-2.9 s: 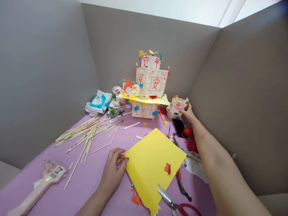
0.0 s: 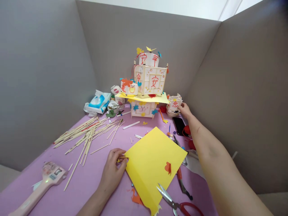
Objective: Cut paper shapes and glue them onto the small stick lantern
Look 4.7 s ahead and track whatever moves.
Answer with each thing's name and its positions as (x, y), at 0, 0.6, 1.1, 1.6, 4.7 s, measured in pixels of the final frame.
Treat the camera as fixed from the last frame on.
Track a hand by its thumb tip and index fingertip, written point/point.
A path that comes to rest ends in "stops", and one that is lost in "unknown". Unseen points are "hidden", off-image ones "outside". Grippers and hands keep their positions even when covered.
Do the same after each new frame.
yellow paper sheet: (154, 164) (154, 164) (154, 164) (153, 162) (165, 112)
left hand: (125, 158)/(127, 153) (125, 158)/(127, 153) (125, 158)/(126, 154) (125, 160)/(126, 154) (136, 176)/(134, 159)
right hand: (177, 107)/(178, 104) (178, 108)/(180, 105) (184, 114)/(183, 113) (179, 129)/(182, 126) (166, 130)/(173, 124)

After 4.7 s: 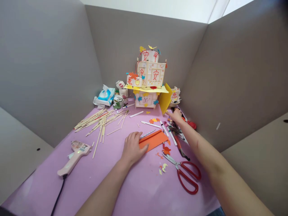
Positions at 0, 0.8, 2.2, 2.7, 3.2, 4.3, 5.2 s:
folded orange paper: (153, 140) (161, 131) (159, 108) stops
red-handled scissors: (178, 166) (178, 166) (178, 166) (178, 166) (183, 155) (183, 133) (183, 133)
light blue pencil: (148, 134) (148, 134) (148, 134) (148, 134) (148, 134) (143, 136) (142, 137)
bunch of wooden sticks: (99, 119) (99, 119) (99, 119) (99, 119) (99, 119) (99, 119) (93, 119)
left hand: (147, 144)/(144, 134) (146, 143)/(141, 133) (154, 149)/(157, 145) (150, 147)/(153, 144) (154, 148)/(156, 144) (139, 125)/(140, 126) (111, 118)/(112, 118)
right hand: (167, 114)/(172, 110) (174, 125)/(176, 123) (168, 149)/(167, 148) (170, 139)/(170, 135) (187, 164)/(187, 157) (155, 132)/(153, 134) unknown

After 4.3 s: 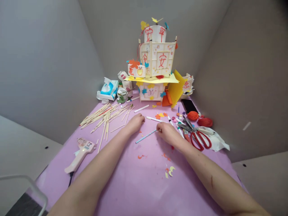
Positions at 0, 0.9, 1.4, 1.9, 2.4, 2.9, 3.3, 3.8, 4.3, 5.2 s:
light blue pencil: (146, 136) (145, 137) (145, 137) (145, 137) (145, 137) (145, 137) (145, 137) (145, 137) (142, 122) (154, 114)
bunch of wooden sticks: (104, 115) (95, 116) (98, 114) (101, 111) (99, 115) stops
white marker: (155, 119) (155, 119) (155, 119) (155, 119) (155, 119) (155, 119) (155, 119) (155, 119) (157, 118) (165, 111)
left hand: (143, 122)/(145, 122) (113, 113)/(115, 113) (107, 128)/(106, 122) (103, 112)/(102, 113) (139, 134)/(140, 131) (133, 134)/(134, 132) (70, 181)/(75, 178) (131, 158)/(132, 153) (133, 130)/(135, 128) (145, 120)/(145, 116)

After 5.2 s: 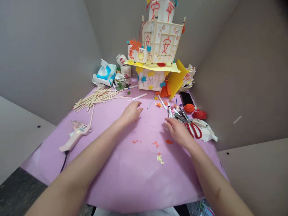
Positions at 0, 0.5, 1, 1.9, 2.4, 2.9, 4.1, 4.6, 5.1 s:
red-handled pliers: (183, 141) (183, 141) (183, 141) (184, 141) hidden hidden hidden hidden (179, 122)
white wet wipe: (207, 131) (207, 131) (207, 131) (203, 127) (228, 108) (189, 136) (178, 139) (160, 131) (144, 123)
orange paper cutout: (169, 142) (135, 142) stops
pale yellow paper scraps: (160, 158) (148, 161) (133, 165) (135, 158) stops
left hand: (142, 108)/(142, 104) (119, 132)/(120, 127) (106, 148)/(108, 143) (187, 151)/(185, 138) (195, 134)/(192, 126) (183, 140)/(188, 130) (188, 117)/(185, 115) unknown
right hand: (166, 123)/(165, 118) (138, 151)/(146, 132) (135, 156)/(146, 135) (218, 123)/(214, 123) outside (185, 145)/(186, 140) (185, 146)/(180, 136) unknown

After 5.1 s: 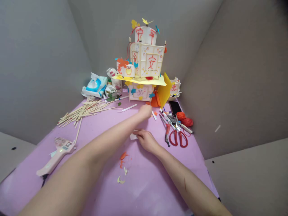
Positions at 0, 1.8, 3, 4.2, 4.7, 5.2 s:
light blue pencil: (142, 115) (142, 115) (142, 115) (138, 106) (132, 101) (136, 104)
white wet wipe: (134, 136) (135, 132) hidden hidden (150, 114) (148, 117)
right hand: (139, 135)/(132, 133) (140, 134)/(134, 132) (141, 135)/(135, 127) (160, 112)/(158, 113) (148, 110)/(148, 107) (149, 111)/(148, 112)

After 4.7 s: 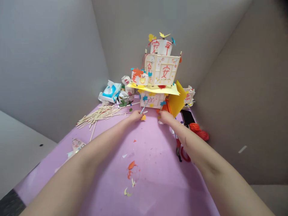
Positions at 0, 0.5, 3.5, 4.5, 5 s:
light blue pencil: (144, 108) (148, 111) (177, 128) stops
bunch of wooden sticks: (99, 115) (99, 115) (89, 116) (90, 113) (92, 112)
white wet wipe: (161, 122) (159, 125) (124, 117) (120, 108) (122, 111)
left hand: (144, 116)/(145, 117) (151, 119)/(152, 119) (112, 110)/(115, 112) (109, 110)/(110, 112) (113, 111)/(115, 111)
right hand: (159, 118)/(159, 115) (160, 120)/(160, 120) (130, 117)/(125, 115) (122, 109)/(118, 108) (123, 109)/(122, 108)

